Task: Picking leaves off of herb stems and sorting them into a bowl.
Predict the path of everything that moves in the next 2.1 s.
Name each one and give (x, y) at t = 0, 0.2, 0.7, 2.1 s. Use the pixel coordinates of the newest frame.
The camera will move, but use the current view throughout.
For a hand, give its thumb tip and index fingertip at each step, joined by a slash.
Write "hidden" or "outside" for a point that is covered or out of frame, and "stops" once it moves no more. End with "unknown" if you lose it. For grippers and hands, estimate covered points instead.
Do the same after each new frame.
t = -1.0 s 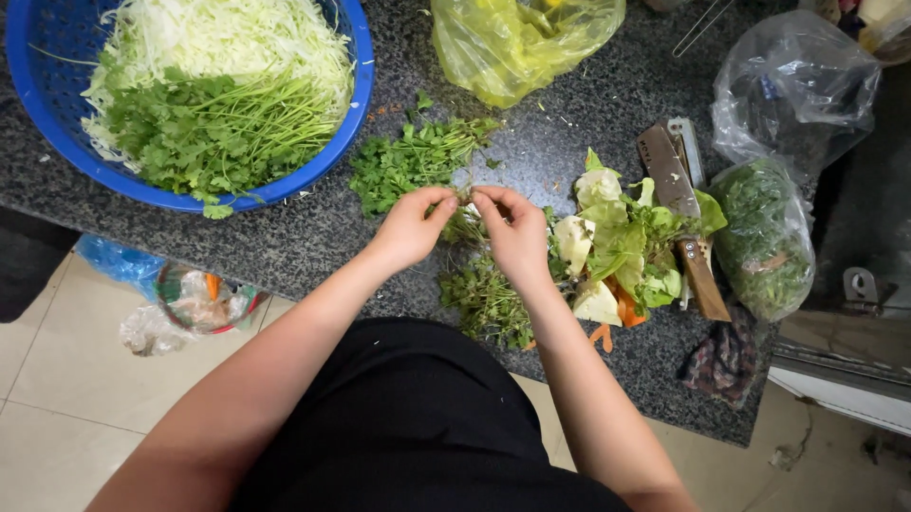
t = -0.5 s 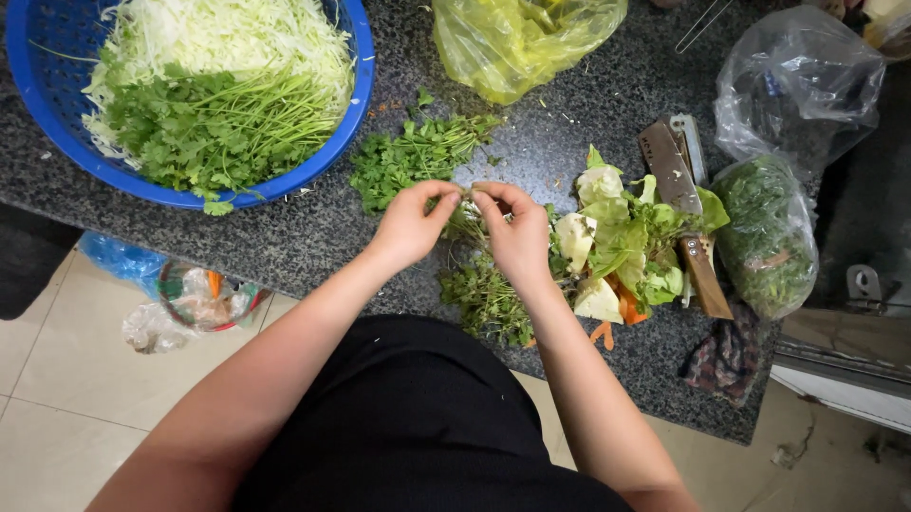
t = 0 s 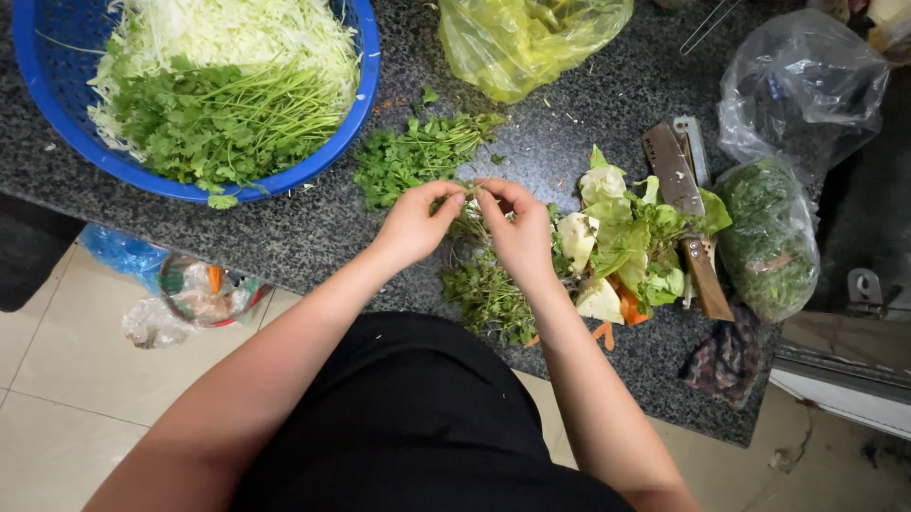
leafy green herb sprigs: (468, 198) (465, 198) (474, 199) (429, 180)
left hand: (459, 201)/(468, 197) (462, 204)/(465, 187) (452, 201)/(466, 193) (405, 125)/(429, 128)
right hand: (479, 197)/(477, 186) (476, 200)/(476, 190) (491, 194)/(487, 188) (498, 200)/(490, 186)

